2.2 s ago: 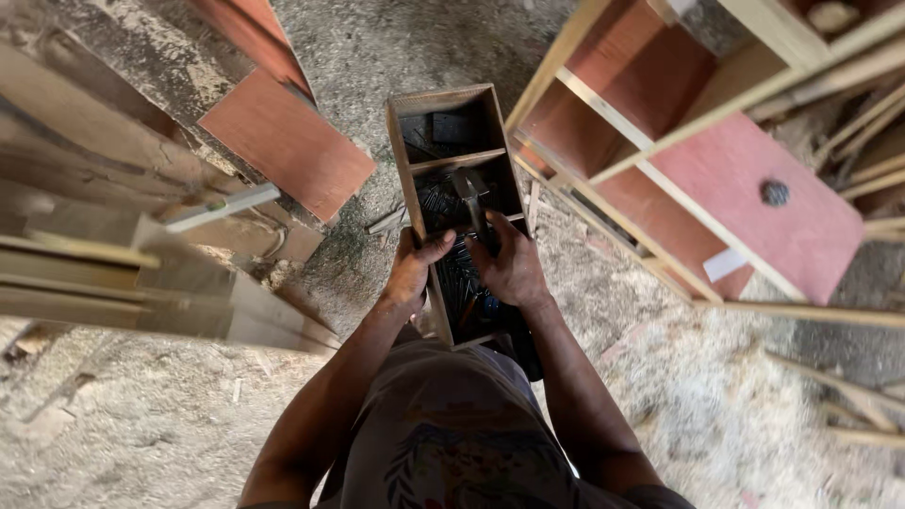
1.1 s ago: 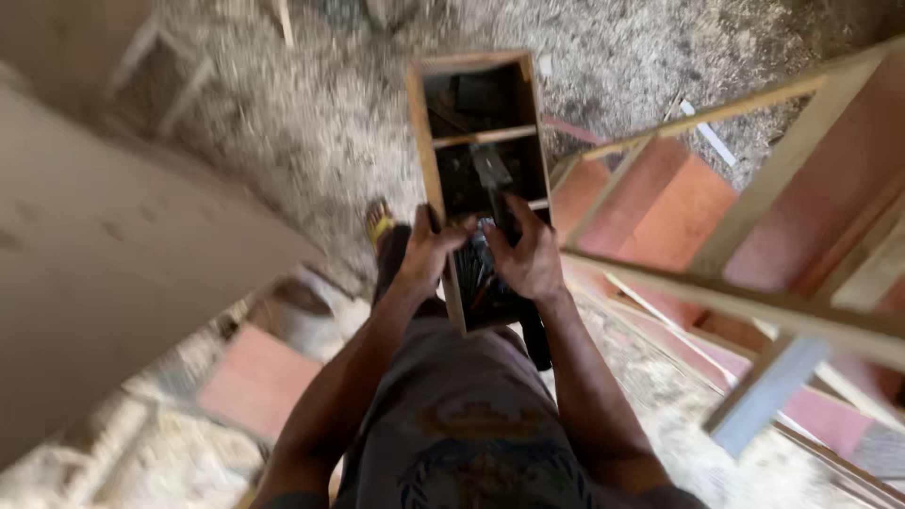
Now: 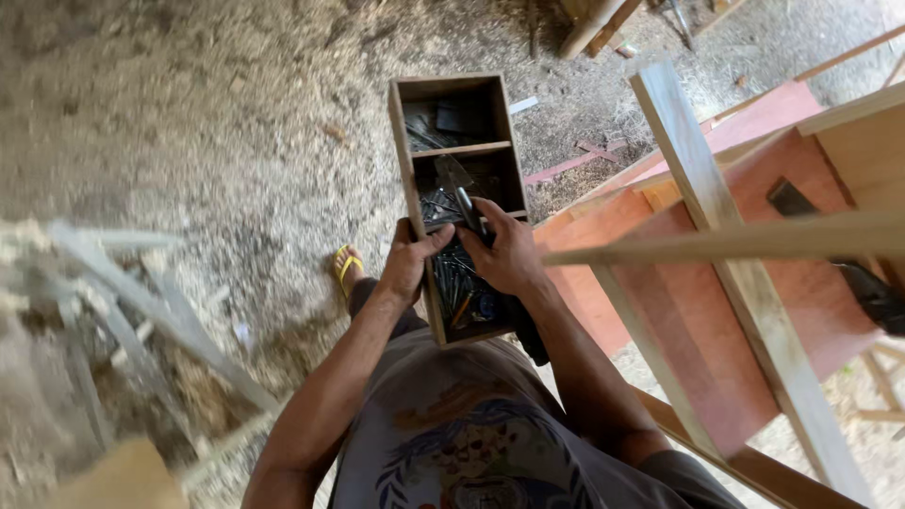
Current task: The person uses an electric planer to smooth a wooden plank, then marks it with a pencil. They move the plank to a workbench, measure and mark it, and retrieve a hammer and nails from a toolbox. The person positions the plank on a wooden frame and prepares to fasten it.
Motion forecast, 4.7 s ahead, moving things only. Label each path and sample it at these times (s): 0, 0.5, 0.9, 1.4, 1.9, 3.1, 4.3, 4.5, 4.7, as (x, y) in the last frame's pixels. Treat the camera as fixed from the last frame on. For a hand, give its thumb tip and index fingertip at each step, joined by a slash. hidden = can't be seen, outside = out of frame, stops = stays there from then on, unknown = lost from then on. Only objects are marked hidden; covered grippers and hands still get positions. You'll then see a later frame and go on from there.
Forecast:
wooden three-compartment toolbox: (462, 205) (506, 17) outside (669, 21) (681, 25) (753, 201) (779, 206) stops
claw hammer with black grip: (489, 247) (503, 126) (574, 77) (606, 74) (597, 49) (503, 205) (537, 184) (566, 183) (594, 178)
left hand: (446, 228)/(437, 220) (484, 61)/(494, 73) (578, 30)/(580, 41) (620, 63)/(617, 80) (651, 47)/(644, 80) (742, 236)/(716, 262) (683, 350)/(685, 353) (662, 341)/(672, 353) (681, 336)/(687, 352)
right hand: (462, 232)/(470, 202) (493, 98)/(517, 86) (581, 48)/(603, 49) (623, 58)/(642, 82) (614, 48)/(612, 68) (536, 220)/(507, 235) (567, 204)/(550, 218) (598, 199)/(581, 210) (628, 191)/(613, 206)

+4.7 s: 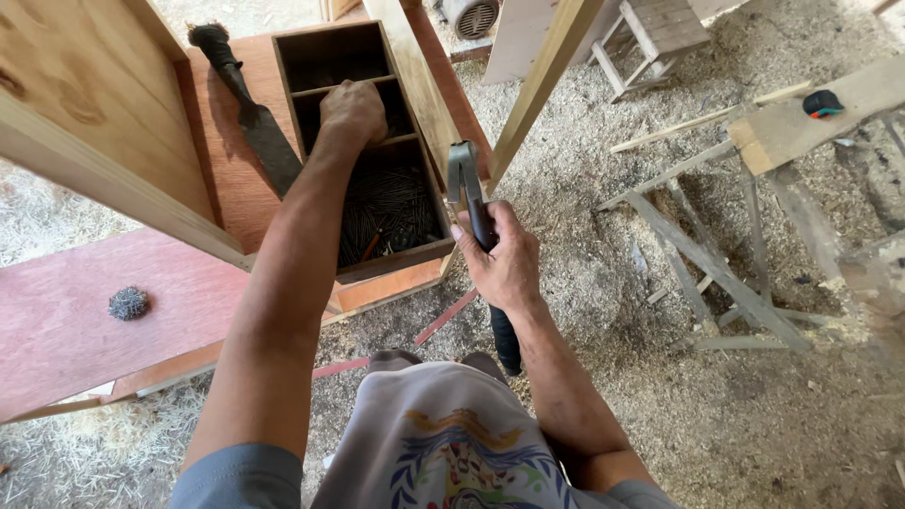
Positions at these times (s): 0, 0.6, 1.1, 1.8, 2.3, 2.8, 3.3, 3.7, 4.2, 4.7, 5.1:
claw hammer with black grip: (485, 247) (487, 244) (498, 228) (495, 231) (446, 164) (452, 174) (483, 186) (533, 241) (542, 283) (627, 462) outside
pale wooden plank: (421, 96) (421, 96) (421, 96) (421, 96) (421, 96) (421, 96) (421, 96) (421, 96) (456, 162) (504, 281) (553, 420)
small metal nails: hidden hidden (415, 148) (446, 210) (437, 178) (429, 149) (421, 122) hidden hidden hidden hidden
left hand: (373, 124)/(369, 111) (350, 116)/(361, 112) (413, 171)/(414, 170) (419, 200)/(418, 200) (358, 106)/(354, 99) (383, 120)/(387, 117) (414, 106)/(418, 108) (509, 221)/(492, 216) (482, 230)/(464, 246) (516, 283)/(508, 264) (497, 389)/(557, 354)
right hand: (456, 228)/(473, 218) (464, 224)/(468, 223) (463, 215)/(458, 206) (463, 211)/(459, 218) (408, 141)/(415, 134) (418, 150)/(432, 126) (455, 166)/(457, 162) (510, 224)/(509, 224) (515, 271)/(520, 271) (591, 442)/(596, 438) outside

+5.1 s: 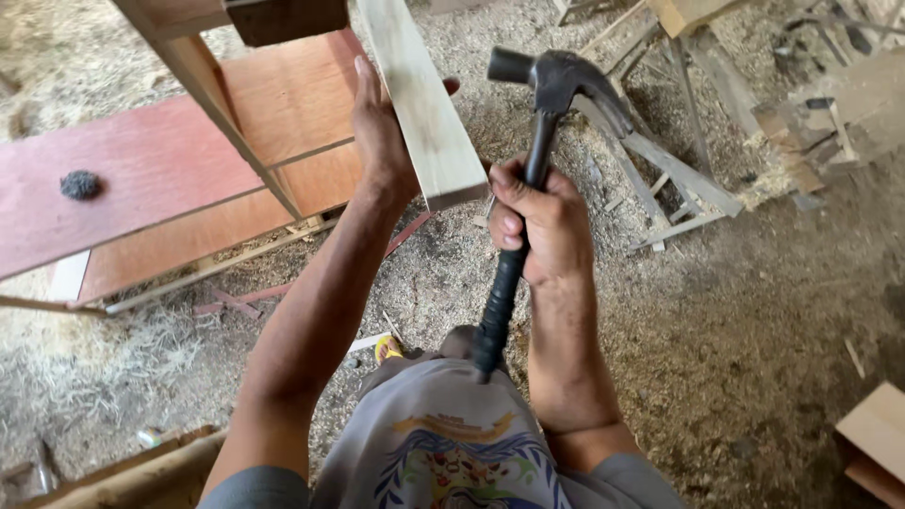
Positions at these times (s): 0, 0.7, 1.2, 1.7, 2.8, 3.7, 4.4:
claw hammer with black grip: (526, 201) (619, 221) (637, 229) (605, 254) (252, 217) (61, 166) (112, 24)
pale wooden plank: (410, 85) (493, 96) (512, 104) (473, 136) (183, 277) (33, 227) (58, 78)
left hand: (358, 59)/(423, 56) (419, 82)/(450, 57) (440, 91)/(459, 72) (468, 100)/(454, 104) (245, 365)/(212, 325) (67, 206)/(80, 213) (81, 74)/(112, 102)
right hand: (506, 173)/(505, 182) (614, 168)/(599, 174) (640, 173)/(624, 180) (579, 219)/(578, 222) (214, 201)/(218, 196) (25, 181)/(50, 187) (68, 17)/(92, 28)

